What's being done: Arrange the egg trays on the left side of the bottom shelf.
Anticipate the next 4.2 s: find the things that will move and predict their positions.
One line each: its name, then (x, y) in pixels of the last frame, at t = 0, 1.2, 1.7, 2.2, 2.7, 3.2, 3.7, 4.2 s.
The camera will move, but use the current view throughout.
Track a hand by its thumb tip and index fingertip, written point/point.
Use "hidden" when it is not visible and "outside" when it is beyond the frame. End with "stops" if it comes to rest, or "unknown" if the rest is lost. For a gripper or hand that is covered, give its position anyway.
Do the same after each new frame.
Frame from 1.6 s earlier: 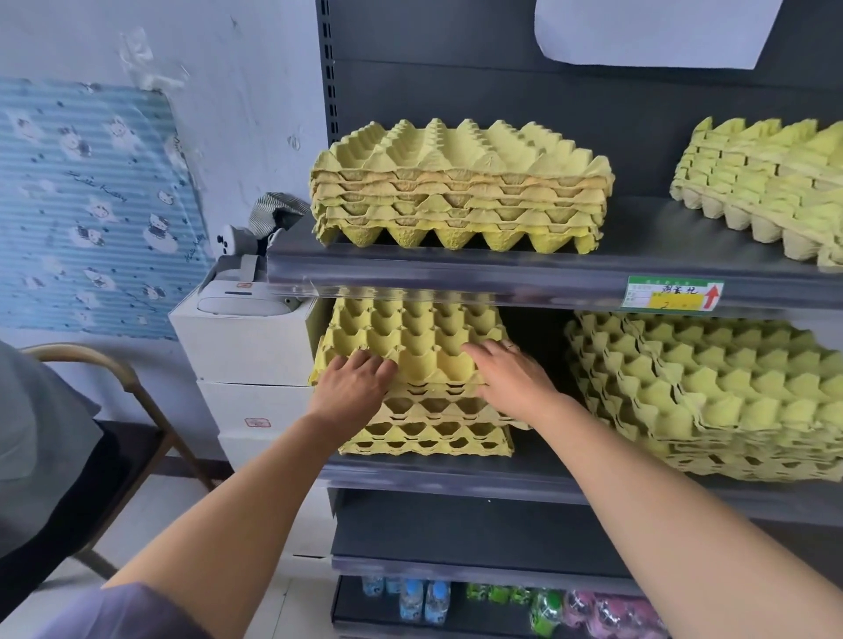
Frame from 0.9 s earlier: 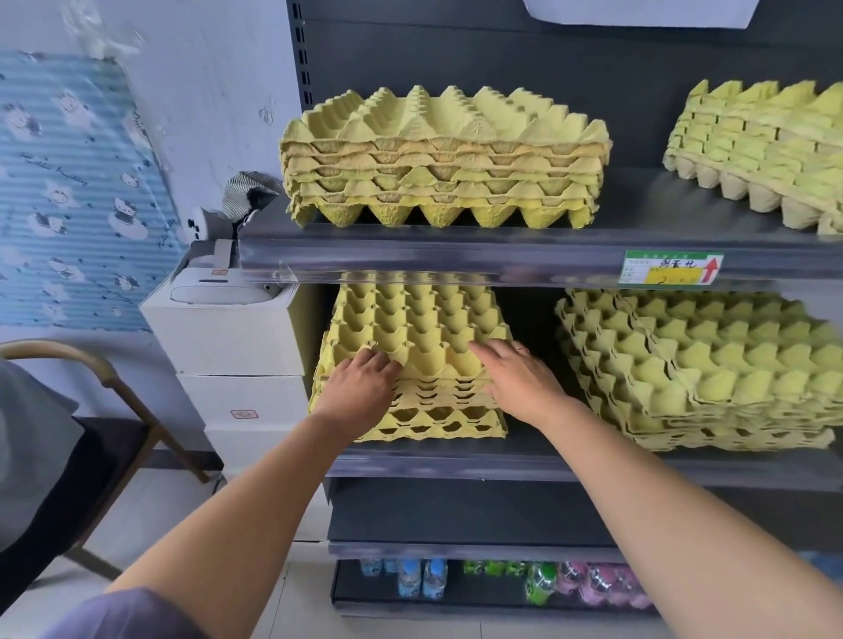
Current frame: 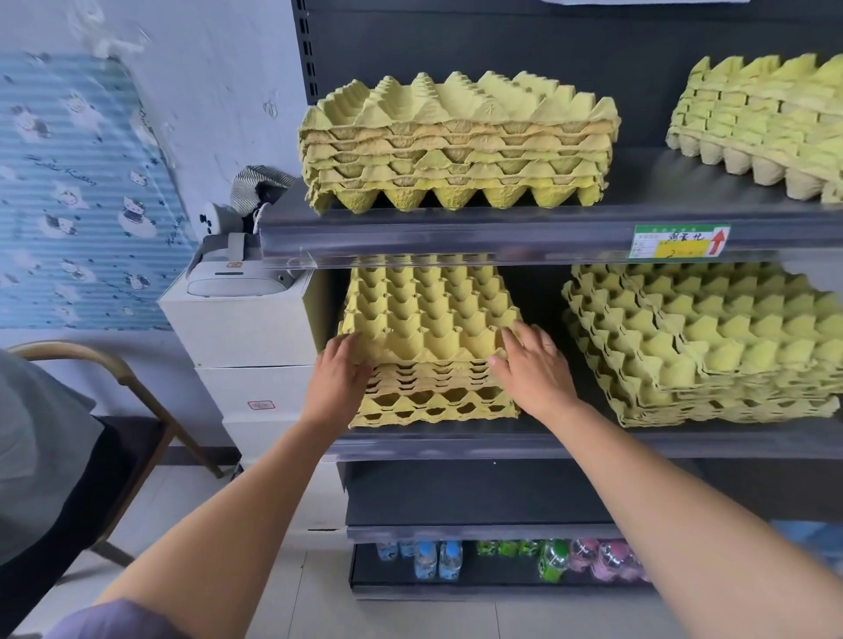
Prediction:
stack of yellow egg trays: (429, 340) (416, 344) (416, 344) (408, 342) (410, 341) (421, 332) (425, 344) (425, 344)
left hand: (370, 362)/(357, 331) (333, 355)/(336, 358) (334, 353)/(325, 358) (384, 408)/(388, 382) (359, 423)/(386, 357) (359, 393)/(395, 340) (373, 420)/(381, 389) (406, 400)/(422, 363)
right hand: (492, 352)/(506, 322) (494, 357)/(501, 350) (488, 356)/(515, 352) (461, 391)/(460, 349) (474, 414)/(458, 362) (486, 386)/(469, 361) (483, 416)/(471, 388) (480, 396)/(465, 374)

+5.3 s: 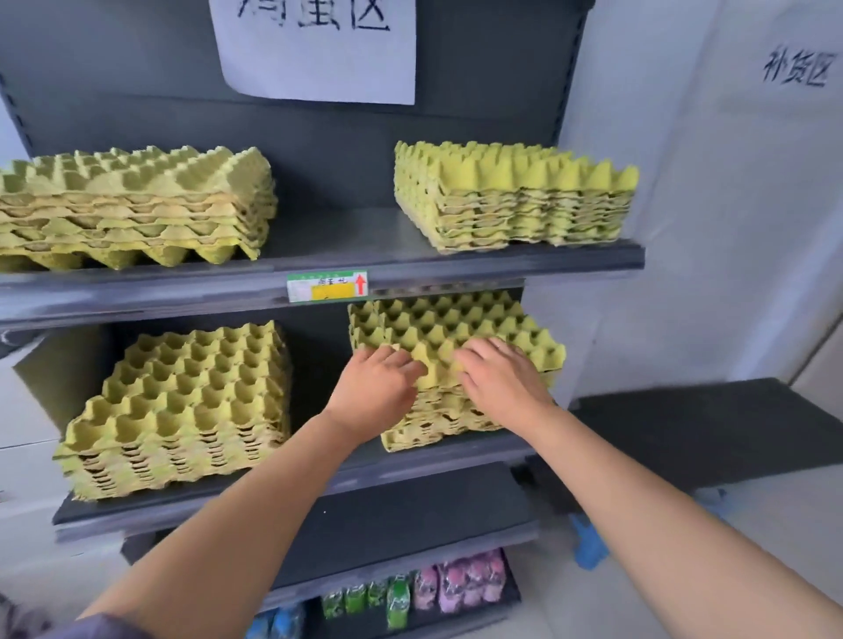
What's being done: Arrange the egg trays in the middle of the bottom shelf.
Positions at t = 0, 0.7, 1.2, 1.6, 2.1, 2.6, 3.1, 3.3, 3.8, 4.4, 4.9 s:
stack of yellow egg trays: (450, 366) (472, 354) (488, 352) (491, 350) (482, 343) (469, 351) (467, 355) (464, 354) (466, 353) (479, 350) (487, 350)
left hand: (409, 396)/(415, 378) (480, 366)/(477, 338) (445, 360)/(404, 337) (440, 358)/(404, 345) (423, 347)/(391, 333) (415, 371)/(389, 337) (408, 372)/(383, 343) (405, 368)/(363, 352) (404, 361)/(365, 356) (419, 348)/(383, 339) (430, 347)/(397, 338)
right hand: (462, 369)/(452, 353) (523, 341)/(526, 330) (525, 344)/(537, 325) (525, 337)/(538, 316) (514, 328)/(531, 304) (497, 347)/(516, 328) (511, 346)/(526, 350) (506, 343)/(523, 354) (503, 336)/(509, 341) (523, 328)/(535, 325) (532, 327)/(544, 325)

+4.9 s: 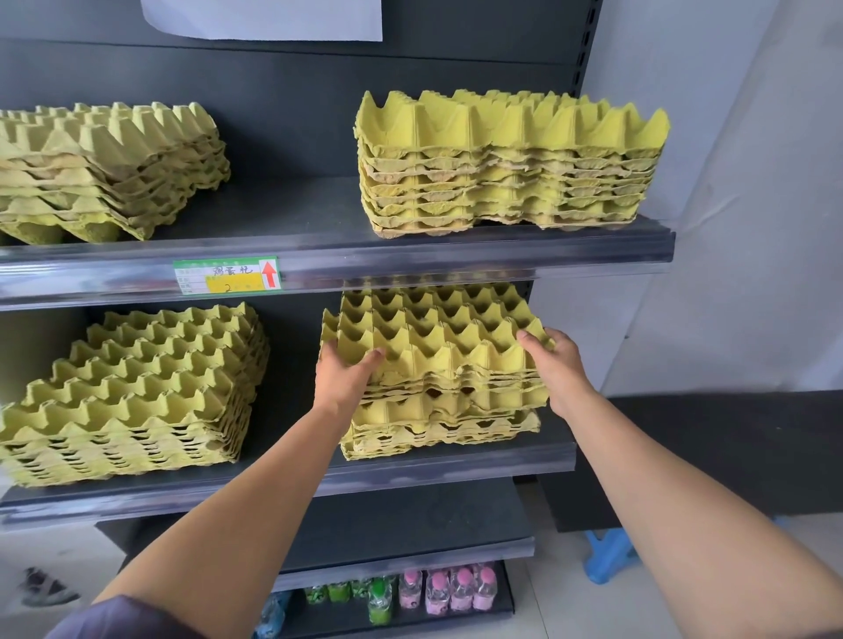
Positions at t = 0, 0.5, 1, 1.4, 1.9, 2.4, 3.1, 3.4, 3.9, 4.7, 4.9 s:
stack of yellow egg trays: (437, 364) (439, 364) (437, 365) (439, 363) (442, 357) (414, 360) (412, 368) (409, 369) (408, 369) (440, 364) (448, 364)
left hand: (383, 350)/(351, 335) (396, 358)/(351, 345) (394, 358)/(344, 357) (390, 363)/(350, 352) (382, 351)/(340, 340) (341, 356)/(303, 351) (332, 377)/(312, 379) (332, 385)/(331, 399) (326, 391)/(324, 384) (358, 375)/(361, 372) (364, 382)/(365, 376)
right hand: (519, 330)/(540, 326) (518, 339)/(536, 340) (510, 348)/(538, 353) (515, 347)/(530, 349) (514, 328)/(533, 329) (480, 329)/(508, 329) (491, 357)/(529, 360) (495, 360)/(515, 377) (508, 372)/(507, 380) (537, 366)/(538, 377) (545, 375)/(542, 382)

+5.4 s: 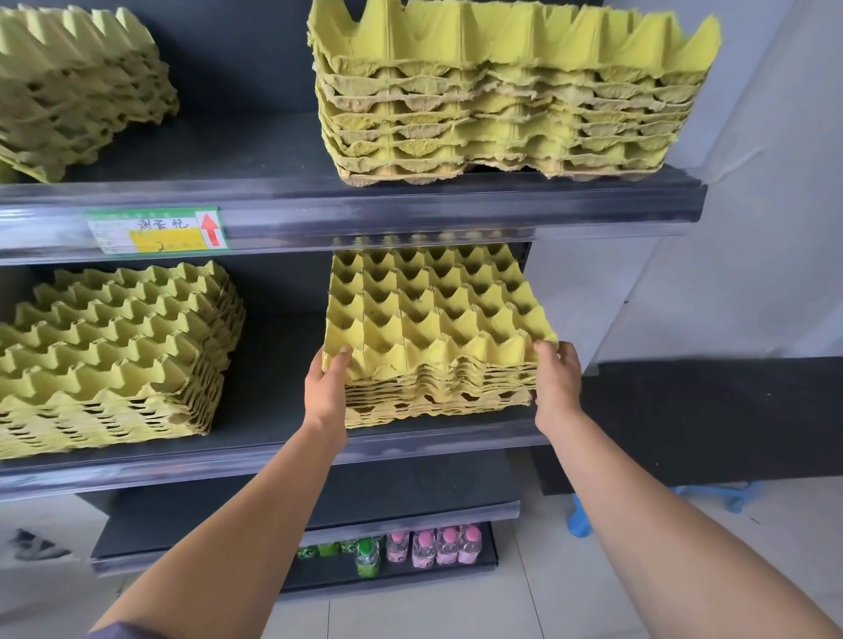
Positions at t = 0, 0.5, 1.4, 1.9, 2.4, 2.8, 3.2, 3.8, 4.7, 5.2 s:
stack of yellow egg trays: (435, 333) (430, 334) (442, 325) (464, 331) (484, 331) (465, 330) (451, 326) (435, 337) (430, 334) (428, 336)
left hand: (343, 346)/(337, 341) (337, 347)/(331, 343) (371, 330)/(367, 333) (453, 355)/(438, 370) (387, 364)/(372, 298) (370, 340)/(344, 323) (359, 349)/(343, 351) (347, 373)/(327, 368) (329, 364)/(344, 389) (335, 365)/(344, 379)
right hand: (540, 341)/(538, 348) (537, 342)/(533, 349) (425, 296)/(450, 352) (507, 319)/(530, 336) (553, 317)/(545, 319) (526, 300)/(521, 307) (511, 297)/(508, 306) (497, 310)/(495, 312) (505, 323)/(514, 356) (508, 351)/(505, 363)

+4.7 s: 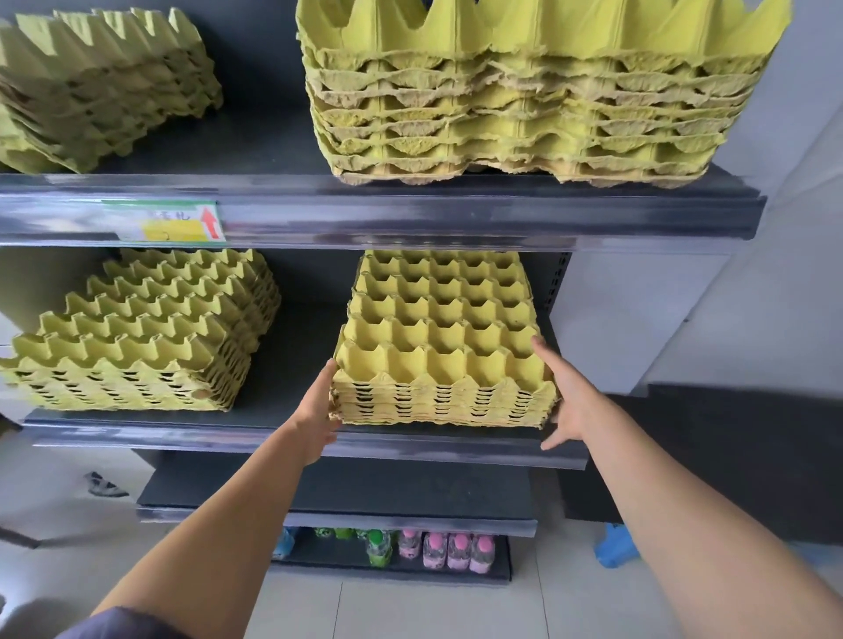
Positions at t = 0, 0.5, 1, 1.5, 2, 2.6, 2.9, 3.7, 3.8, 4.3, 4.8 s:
stack of yellow egg trays: (443, 339) (440, 340) (433, 323) (419, 324) (423, 330) (432, 333) (449, 329) (437, 343) (437, 344) (440, 340) (440, 337)
left hand: (337, 359)/(354, 384) (344, 360)/(354, 374) (323, 332)/(348, 338) (314, 331)/(329, 341) (327, 352)/(338, 356) (334, 353)/(339, 363) (352, 358)/(356, 360) (337, 317)/(295, 313) (347, 314)/(303, 317) (370, 351)/(326, 358) (371, 348)/(326, 340)
right hand: (518, 335)/(535, 370) (524, 365)/(521, 377) (530, 357)/(526, 358) (513, 345)/(507, 350) (531, 339)/(524, 353) (434, 331)/(485, 393) (428, 332)/(473, 377) (503, 378)/(501, 368) (516, 380)/(511, 366) (522, 327)/(513, 337) (513, 329)/(517, 332)

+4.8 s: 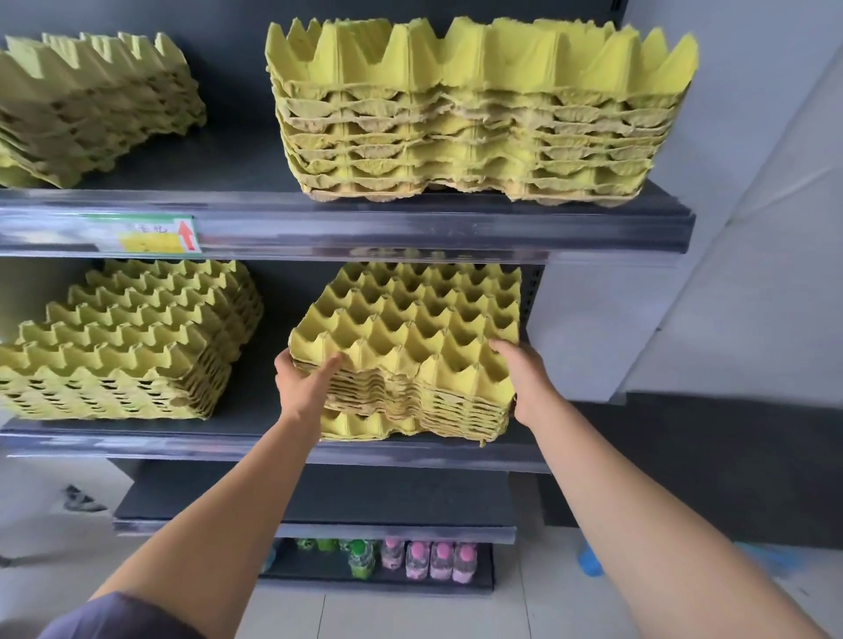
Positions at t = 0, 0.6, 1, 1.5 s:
left hand: (346, 355)/(304, 348) (346, 362)/(311, 352) (350, 362)/(308, 355) (350, 381)/(306, 362)
right hand: (483, 336)/(488, 340) (508, 354)/(497, 325) (505, 359)/(496, 337) (496, 363)/(495, 344)

